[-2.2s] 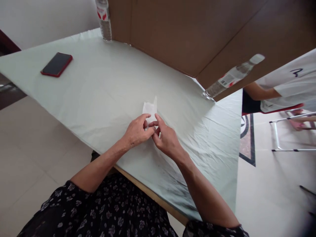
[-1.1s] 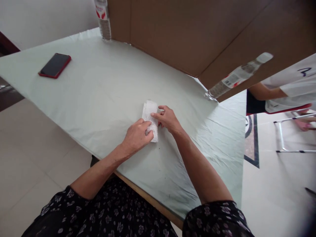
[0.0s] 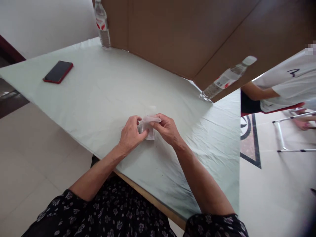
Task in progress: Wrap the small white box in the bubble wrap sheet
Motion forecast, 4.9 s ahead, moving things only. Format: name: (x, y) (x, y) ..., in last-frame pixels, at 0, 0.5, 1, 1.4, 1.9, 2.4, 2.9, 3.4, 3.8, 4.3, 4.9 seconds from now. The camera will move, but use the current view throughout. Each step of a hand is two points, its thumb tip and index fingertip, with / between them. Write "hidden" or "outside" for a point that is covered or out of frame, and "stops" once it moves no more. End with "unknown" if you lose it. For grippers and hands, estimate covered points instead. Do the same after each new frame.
small white box with red logo: hidden hidden (146, 136) (146, 133) (146, 133) (147, 133) (146, 133) (147, 131) stops
bubble wrap sheet: (149, 126) (146, 135) (147, 133) (147, 129) stops
left hand: (145, 129)/(141, 118) (141, 134)/(146, 129) (146, 127)/(143, 129) (147, 125)/(145, 126) (147, 132)/(147, 116) (148, 132)/(147, 116) (148, 133)/(146, 115) (148, 127)/(150, 124) (148, 125)/(149, 123) (147, 123)/(147, 121) (144, 123)/(146, 121)
right hand: (150, 121)/(150, 123) (148, 140)/(147, 134) (150, 127)/(149, 128) (146, 131)/(146, 123) (150, 130)/(149, 121) (150, 129)/(147, 123) (149, 117)/(149, 117) (148, 118)/(148, 122) (148, 121)/(145, 123) (153, 131)/(151, 124) (144, 135)/(148, 119)

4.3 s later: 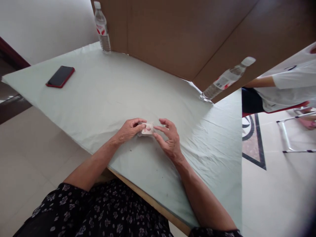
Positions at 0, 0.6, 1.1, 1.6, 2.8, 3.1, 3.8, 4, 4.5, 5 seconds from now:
small white box with red logo: (148, 129) (147, 131) (144, 129) (144, 129) (145, 128) (143, 127) (142, 126) stops
bubble wrap sheet: (147, 130) (146, 131) (144, 130) (144, 130) (145, 128) (143, 127) (142, 127) stops
left hand: (146, 126)/(147, 123) (144, 126)/(145, 124) (131, 121)/(136, 116) (131, 121)/(134, 117) (141, 134)/(143, 115) (140, 133)/(140, 113) (138, 133)/(140, 112) stops
right hand: (153, 134)/(151, 127) (144, 138)/(147, 121) (161, 127)/(158, 121) (177, 124)/(181, 118) (146, 134)/(144, 116) (147, 133)/(144, 114) (143, 131)/(140, 119) (142, 131)/(139, 123) (148, 124)/(144, 121) (145, 120)/(142, 123)

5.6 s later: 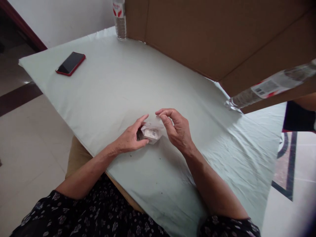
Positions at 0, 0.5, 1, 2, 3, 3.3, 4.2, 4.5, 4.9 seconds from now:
small white box with red logo: (151, 134) (148, 145) (147, 141) (148, 132) (197, 136) stops
bubble wrap sheet: (152, 130) (159, 133) (154, 132) (153, 123) (150, 126) stops
left hand: (148, 141)/(148, 115) (150, 146)/(153, 126) (149, 133)/(151, 125) (145, 126)/(142, 116) (139, 129)/(139, 128) (143, 144)/(145, 125) (140, 137)/(141, 120) (137, 138)/(135, 120) (140, 137)/(142, 126)
right hand: (161, 115)/(158, 118) (181, 103)/(177, 106) (162, 122)/(167, 128) (169, 118)/(170, 125) (158, 158)/(151, 149) (152, 138)/(150, 124) (153, 136)/(154, 121) (154, 131)/(155, 119) (155, 132)/(156, 120)

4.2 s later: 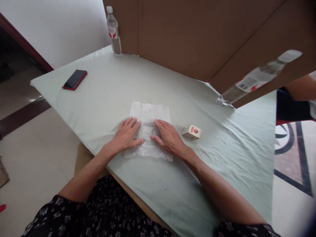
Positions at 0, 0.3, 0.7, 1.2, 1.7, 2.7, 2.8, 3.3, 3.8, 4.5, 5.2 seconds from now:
small white box with red logo: (193, 132) (193, 132) (193, 132) (193, 132) (188, 133) (149, 129) (149, 130) (148, 130) (149, 128) (150, 132) (150, 132)
bubble wrap sheet: (149, 130) (149, 130) (149, 130) (149, 130) (149, 130) (149, 130) (149, 130) (149, 130) (149, 119) stops
left hand: (141, 139)/(140, 123) (138, 140)/(135, 123) (140, 138)/(141, 128) (141, 139)/(143, 127) (141, 143)/(142, 124) (138, 146)/(138, 127) (136, 151)/(139, 136) (138, 144)/(141, 146) (146, 128)/(144, 130) stops
right hand: (152, 136)/(153, 123) (153, 132)/(153, 121) (154, 133)/(154, 122) (158, 130)/(158, 120) (187, 134)/(191, 125) (150, 135)/(147, 122) (150, 135)/(148, 122) (151, 136)/(150, 121) (156, 130)/(159, 131) (155, 129)/(158, 132) (160, 129)/(158, 128)

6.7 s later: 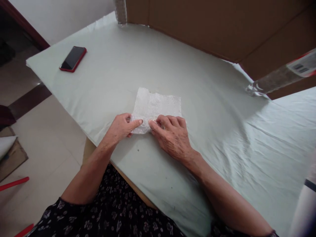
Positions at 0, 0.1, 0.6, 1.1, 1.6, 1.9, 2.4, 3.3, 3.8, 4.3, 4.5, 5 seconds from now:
bubble wrap sheet: (156, 111) (156, 112) (157, 109) (161, 109) (163, 109) (165, 114) (165, 115) (161, 110) (159, 111) (161, 113) (162, 113) (160, 111)
left hand: (141, 120)/(136, 123) (142, 121)/(136, 125) (142, 121)/(138, 124) (150, 118)/(147, 119) (150, 127)/(160, 125) (152, 125)/(157, 129) (155, 126)/(159, 126) (156, 126)/(161, 122) (156, 128)/(162, 110) (157, 125)/(162, 110) (157, 125)/(164, 109) (158, 125)/(164, 124)
right hand: (156, 127)/(151, 124) (157, 126)/(151, 124) (157, 126)/(150, 124) (155, 128)/(152, 123) (163, 129)/(157, 130) (184, 128)/(184, 122) (171, 124)/(182, 112) (161, 123)/(168, 105) (165, 131)/(158, 109) (174, 118)/(171, 106) (169, 114)/(165, 110) (166, 112)/(161, 111)

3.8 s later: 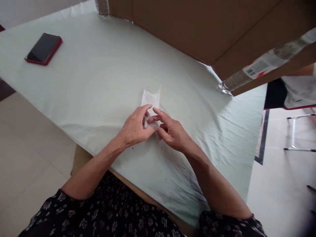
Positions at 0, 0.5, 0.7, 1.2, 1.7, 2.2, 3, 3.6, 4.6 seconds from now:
bubble wrap sheet: (151, 108) (153, 110) (153, 110) (152, 107) (151, 109) (152, 107) (152, 129) (149, 128) (149, 118)
left hand: (150, 125)/(154, 107) (150, 122)/(154, 108) (150, 122)/(156, 106) (151, 121)/(156, 120) (150, 121)/(157, 118) (150, 121)/(155, 118) (150, 122)/(147, 120) (148, 127)/(150, 119) (146, 122)/(146, 115)
right hand: (158, 127)/(151, 106) (166, 114)/(163, 103) (160, 111)/(156, 107) (157, 109)/(152, 108) (150, 97)/(154, 96) (153, 94)/(156, 98) (154, 129)/(149, 129) (154, 129)/(146, 126) (151, 120)/(151, 100)

